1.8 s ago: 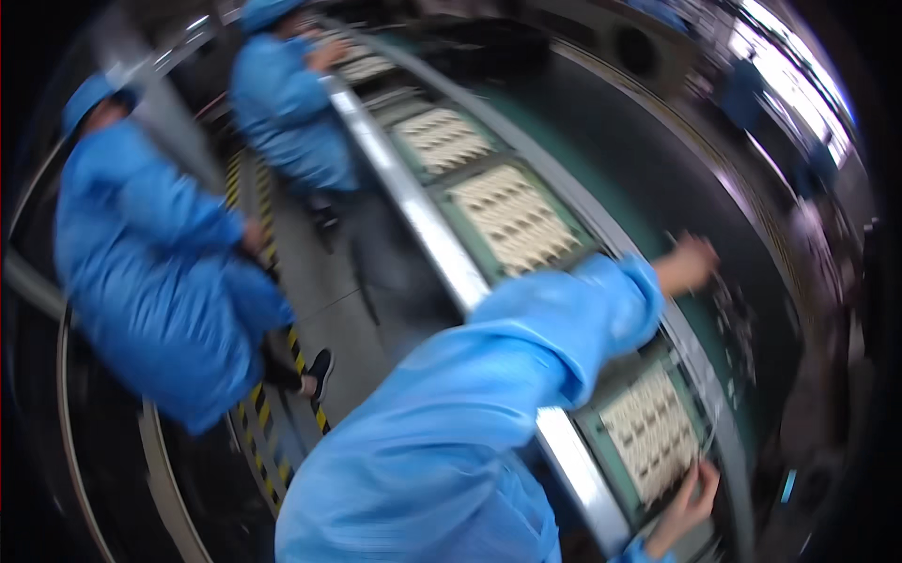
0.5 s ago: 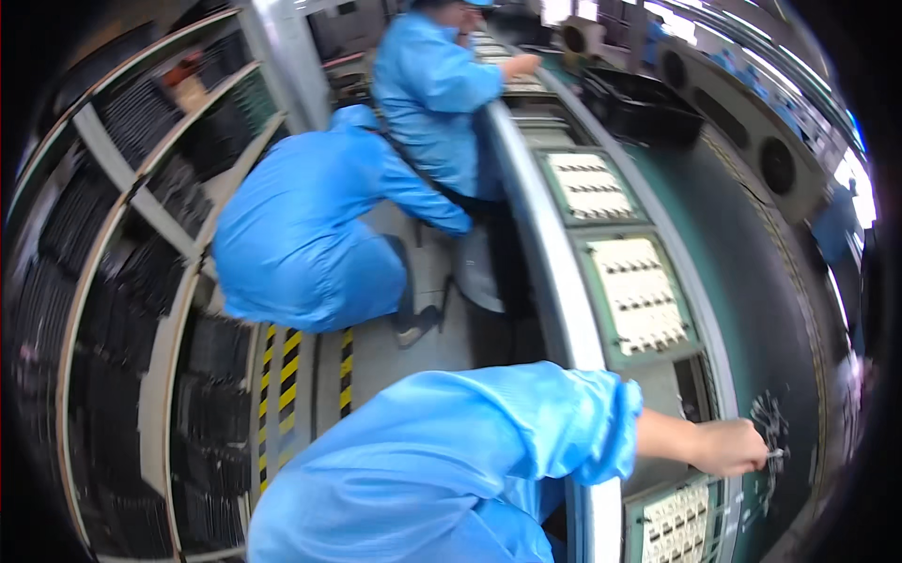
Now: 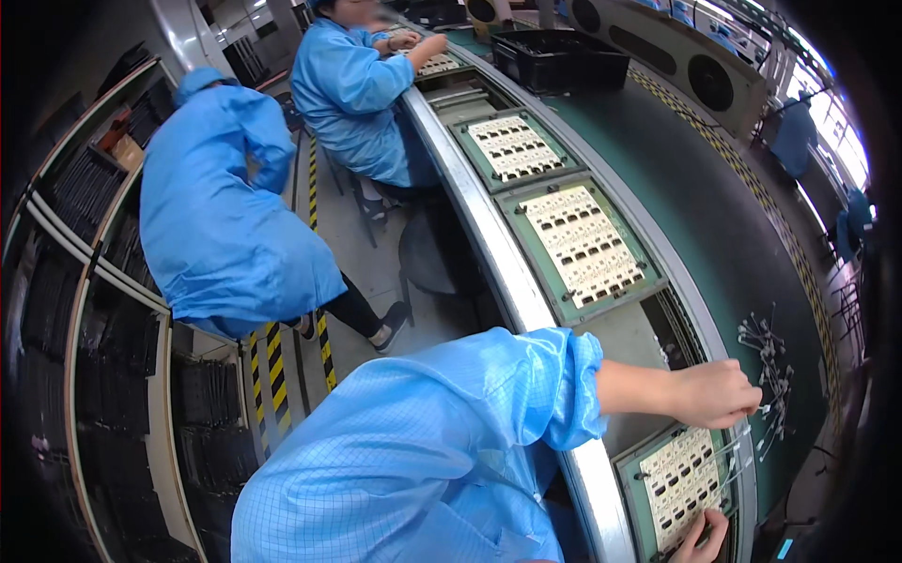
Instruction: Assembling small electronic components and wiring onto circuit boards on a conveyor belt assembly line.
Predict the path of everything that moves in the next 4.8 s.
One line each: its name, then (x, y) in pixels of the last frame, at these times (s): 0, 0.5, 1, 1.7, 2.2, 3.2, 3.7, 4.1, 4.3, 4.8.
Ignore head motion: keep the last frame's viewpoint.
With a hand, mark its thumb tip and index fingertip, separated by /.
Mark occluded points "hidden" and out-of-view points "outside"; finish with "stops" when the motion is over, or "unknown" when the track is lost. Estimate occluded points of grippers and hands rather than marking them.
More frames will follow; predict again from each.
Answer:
short white wire with plug: (761, 408) hidden hidden hidden hidden (751, 427) (752, 421) (745, 436) (730, 459) (719, 459)
left hand: (737, 419)/(740, 414) (734, 419)/(736, 413) (727, 424)/(729, 421) (726, 430)/(728, 426) (731, 418)/(733, 415) (723, 426)/(728, 424) (724, 426)/(727, 422) (718, 447)/(722, 443) (697, 465)/(701, 463) (678, 471)/(681, 471)
right hand: (703, 517)/(708, 513) (703, 515)/(708, 513) (714, 522)/(718, 519) (718, 520)/(722, 514) (725, 519)/(727, 517) (708, 515)/(713, 513) (699, 517)/(705, 511) (764, 460)/(766, 458) (765, 442)/(770, 446) (784, 502)/(784, 505)

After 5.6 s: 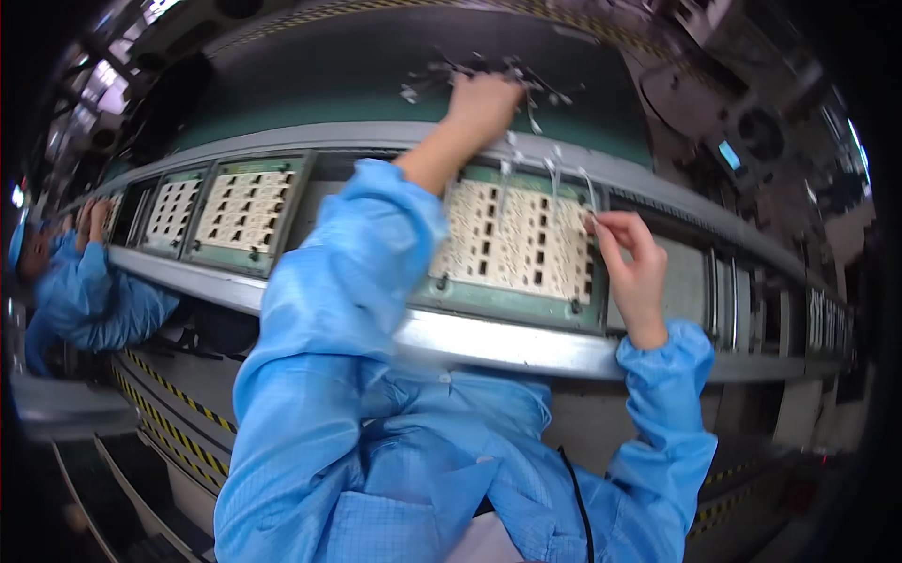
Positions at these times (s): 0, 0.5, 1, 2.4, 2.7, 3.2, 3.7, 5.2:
short white wire with plug: (589, 191) (596, 213) hidden hidden hidden hidden hidden hidden
short white wire with plug: hidden (501, 45) (437, 76) (451, 90) (449, 101) (445, 88) (444, 96) (417, 60)
left hand: (503, 104)/(509, 95) (482, 57)/(489, 53) (412, 92)/(418, 85) (428, 104)/(428, 99) (431, 105)/(429, 102) (430, 102)/(428, 98) (422, 109)/(426, 104) (385, 80)/(391, 76)
right hand: (600, 228)/(599, 220) (605, 237)/(605, 227) (640, 218)/(639, 212) (655, 212)/(659, 207) (652, 218)/(656, 214) (654, 211)/(656, 210) (655, 215)/(656, 211) (646, 217)/(633, 219)

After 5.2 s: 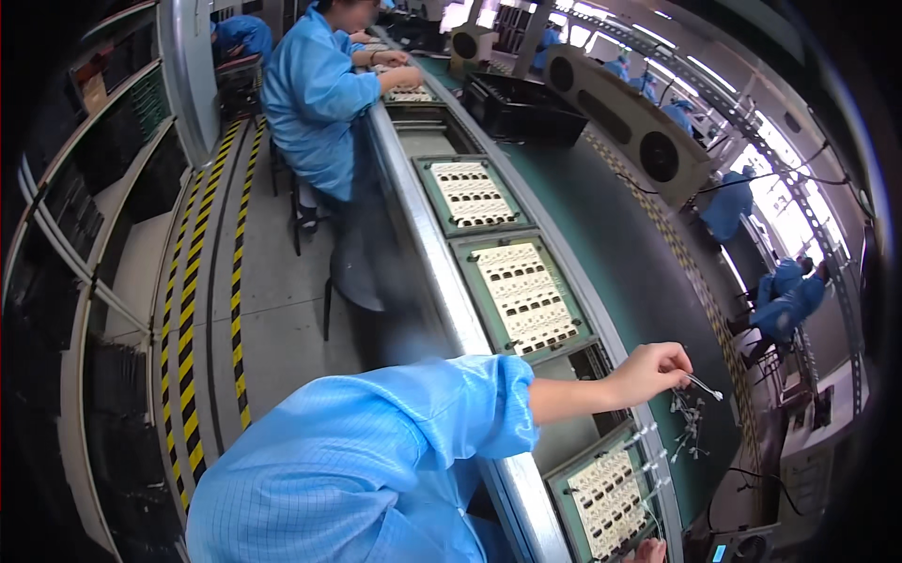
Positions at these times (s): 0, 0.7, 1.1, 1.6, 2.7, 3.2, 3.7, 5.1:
short white wire with plug: (705, 386) (685, 389) (677, 412) (688, 397) (625, 432) (620, 434) (620, 438) (615, 431)
short white wire with plug: hidden hidden hidden hidden (707, 477) (695, 471) (683, 467) (618, 457)
left hand: (685, 372)/(688, 373) (662, 374)/(668, 373) (658, 395)/(665, 395) (662, 378)/(670, 372) (574, 426)/(582, 428) (571, 427)/(576, 427) (572, 429)/(582, 431) (669, 363)/(670, 358)
right hand: (663, 547)/(657, 542) (636, 500)/(638, 499) (612, 504)/(615, 504) (623, 506)/(628, 498) (689, 503)/(696, 492) (678, 497)/(684, 488) (665, 495)/(669, 487) (593, 482)/(595, 481)

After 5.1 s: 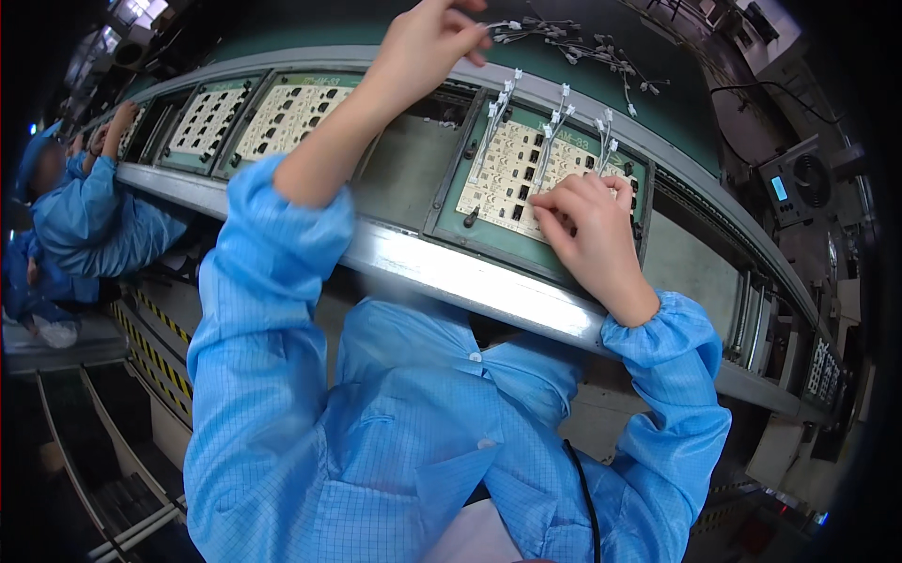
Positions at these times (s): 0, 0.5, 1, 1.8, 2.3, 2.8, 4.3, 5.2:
short white wire with plug: (495, 27) (444, 118) (480, 156) (478, 159) (480, 158) (480, 155) (477, 166) (477, 166)
short white wire with plug: hidden hidden hidden hidden (693, 130) (667, 166) (606, 196) (600, 191)
left hand: (479, 26)/(478, 22) (409, 144)/(419, 129) (452, 201)/(461, 194) (452, 203)/(460, 199) (452, 199)/(458, 196) (460, 203)/(461, 197) outside (534, 166)/(533, 156)
right hand: (543, 210)/(544, 206) (570, 68)/(568, 60) (548, 41)/(551, 32) (730, 52)/(725, 48) (719, 153)/(714, 142) (697, 180)/(694, 173) (597, 237)/(601, 234) (600, 233)/(602, 229)

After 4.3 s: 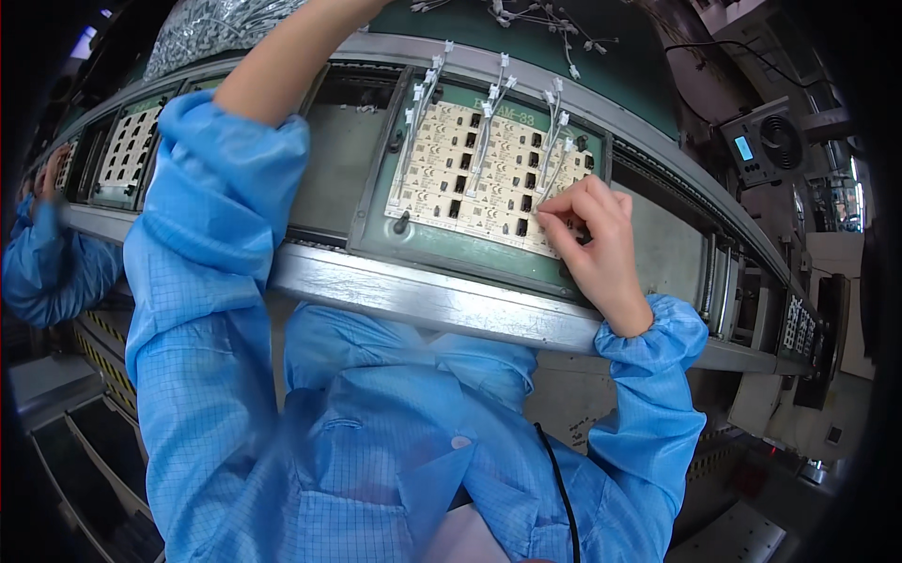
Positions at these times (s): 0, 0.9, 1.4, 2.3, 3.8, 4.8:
short white wire with plug: hidden (471, 143) (477, 146) (476, 165) (479, 161) (474, 156)
left hand: outside (465, 152)/(463, 141) (457, 199)/(464, 191) (443, 202)/(450, 202) (439, 205)/(449, 204) (435, 202)/(441, 197)
right hand: (547, 219)/(553, 216) (551, 213)/(553, 209) (582, 82)/(584, 66) (550, 38)/(557, 33) (666, 98)/(668, 99) (667, 113)/(670, 110)

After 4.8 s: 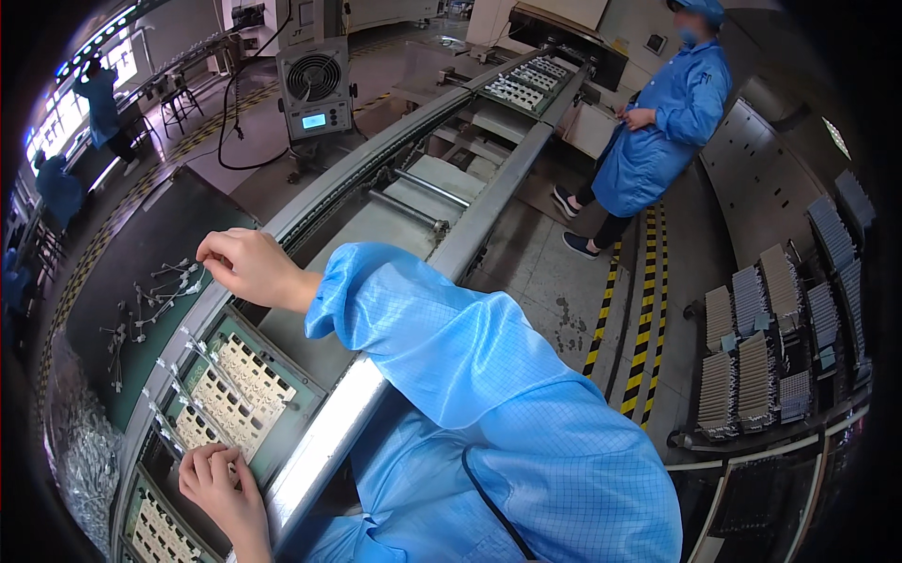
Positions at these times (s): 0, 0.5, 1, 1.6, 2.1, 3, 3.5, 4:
short white wire with plug: (193, 270) (191, 265) (190, 270) (190, 271) (190, 275) (484, 361) (440, 366) (338, 372)
right hand: (207, 264)/(206, 257) (208, 267)/(204, 256) (206, 271)/(202, 259) (205, 271)/(201, 261) (207, 271)/(203, 265) (491, 329)/(479, 335) (436, 324)/(435, 321) (392, 345)/(377, 350)

